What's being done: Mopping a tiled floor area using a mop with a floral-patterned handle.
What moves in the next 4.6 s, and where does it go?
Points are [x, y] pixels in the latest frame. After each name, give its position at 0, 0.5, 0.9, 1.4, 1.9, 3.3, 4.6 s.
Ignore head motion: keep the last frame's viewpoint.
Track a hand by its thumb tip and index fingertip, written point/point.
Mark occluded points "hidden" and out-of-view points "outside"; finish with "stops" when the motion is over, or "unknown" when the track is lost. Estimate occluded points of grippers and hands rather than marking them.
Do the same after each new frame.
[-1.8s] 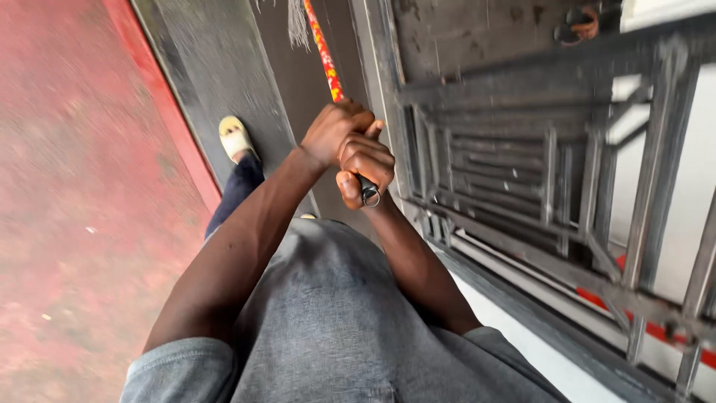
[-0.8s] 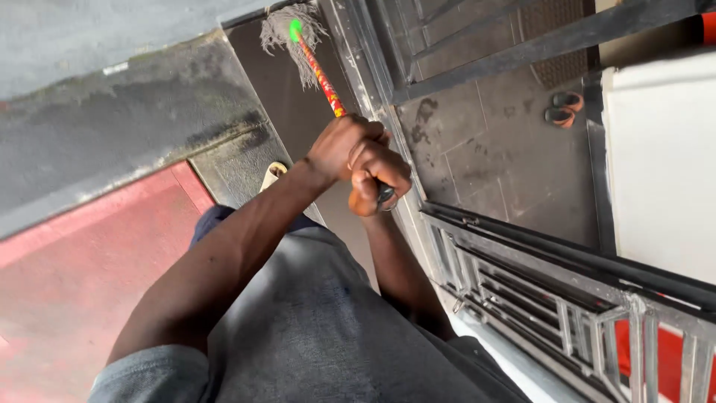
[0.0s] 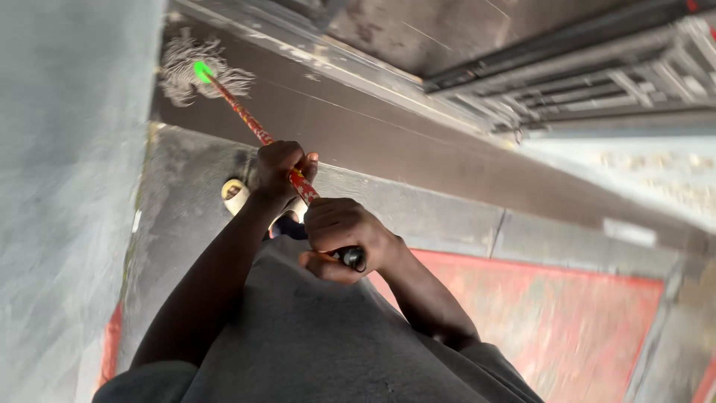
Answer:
string mop with red floral handle: [255, 128] [385, 147] [412, 166] [412, 174] [482, 188] [582, 219] [656, 247]
left hand: [316, 157]/[296, 169] [393, 185]/[372, 189] [389, 239]/[378, 230] [370, 237]/[361, 219] [441, 239]/[430, 226] [547, 242]/[542, 232] [638, 260]/[636, 253]
right hand: [307, 262]/[345, 258] [373, 256]/[405, 272] [355, 236]/[371, 269] [361, 205]/[359, 236] [449, 209]/[453, 238] [564, 221]/[557, 236] [628, 240]/[629, 251]

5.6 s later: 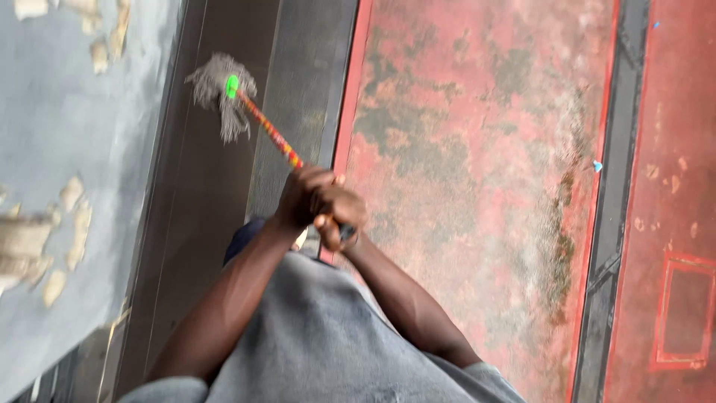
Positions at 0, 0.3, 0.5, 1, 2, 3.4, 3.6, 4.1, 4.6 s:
string mop with red floral handle: [281, 144] [263, 70] outside outside outside outside outside outside outside
left hand: [336, 193]/[316, 200] [328, 118]/[307, 126] [304, 56]/[286, 66] outside outside outside outside outside outside
right hand: [313, 217]/[321, 223] [275, 177]/[293, 178] [261, 93]/[277, 96] outside outside outside outside outside outside

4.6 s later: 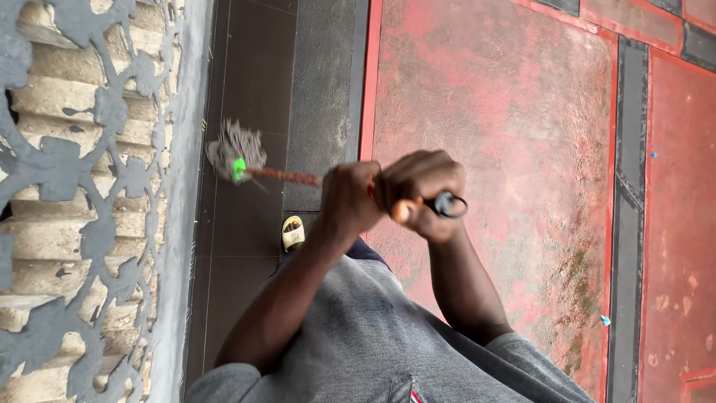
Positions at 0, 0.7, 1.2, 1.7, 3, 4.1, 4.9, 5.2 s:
string mop with red floral handle: [304, 179] [342, 119] outside outside outside outside outside outside
left hand: [398, 182]/[371, 188] [398, 154]/[378, 160] [387, 50]/[371, 61] outside outside outside outside outside
right hand: [403, 206]/[422, 211] [396, 179]/[411, 195] [371, 62]/[391, 74] outside outside outside outside outside

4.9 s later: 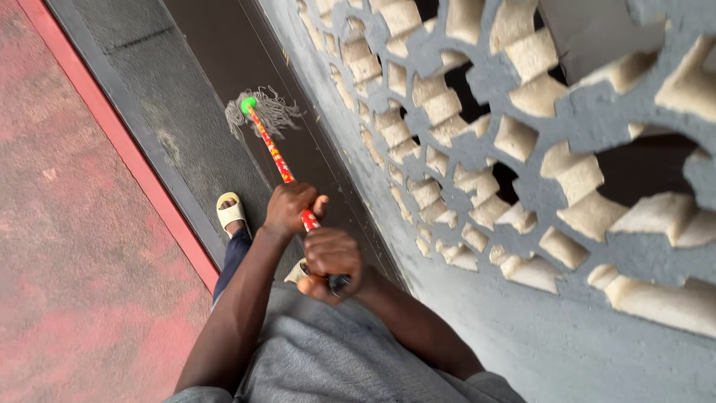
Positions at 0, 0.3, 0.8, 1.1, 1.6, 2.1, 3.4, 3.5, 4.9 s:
string mop with red floral handle: [284, 170] [228, 94] [136, 1] outside outside outside outside outside outside
left hand: [326, 197]/[308, 204] [276, 162]/[267, 135] [206, 77]/[207, 65] [216, 63]/[205, 61] outside outside outside outside outside
right hand: [301, 282]/[329, 277] [231, 188]/[256, 191] [120, 73]/[156, 84] [125, 51]/[159, 62] outside outside outside outside unknown

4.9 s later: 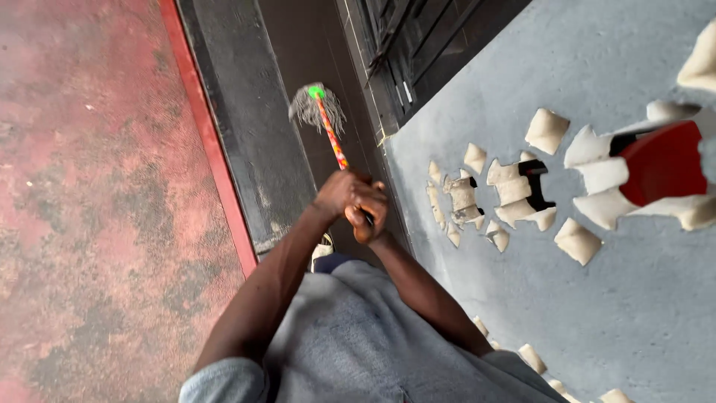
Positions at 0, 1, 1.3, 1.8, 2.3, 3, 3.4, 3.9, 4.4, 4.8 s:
string mop with red floral handle: [339, 153] outside outside outside outside outside outside outside outside outside
left hand: [372, 201]/[364, 198] outside outside outside outside outside outside outside outside outside
right hand: [349, 213]/[357, 217] outside outside outside outside outside outside outside outside outside

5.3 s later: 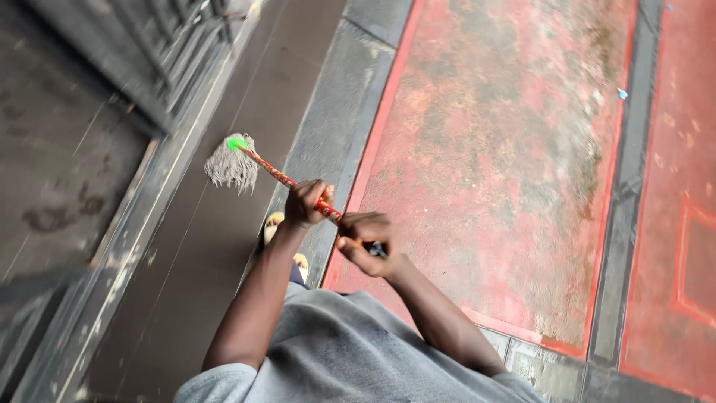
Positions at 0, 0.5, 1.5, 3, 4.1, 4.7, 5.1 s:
string mop with red floral handle: [285, 180] [317, 56] outside outside outside outside outside
left hand: [329, 186]/[321, 195] [342, 101]/[335, 101] outside outside outside outside outside
right hand: [339, 239]/[366, 248] [331, 114]/[348, 128] outside outside outside outside outside

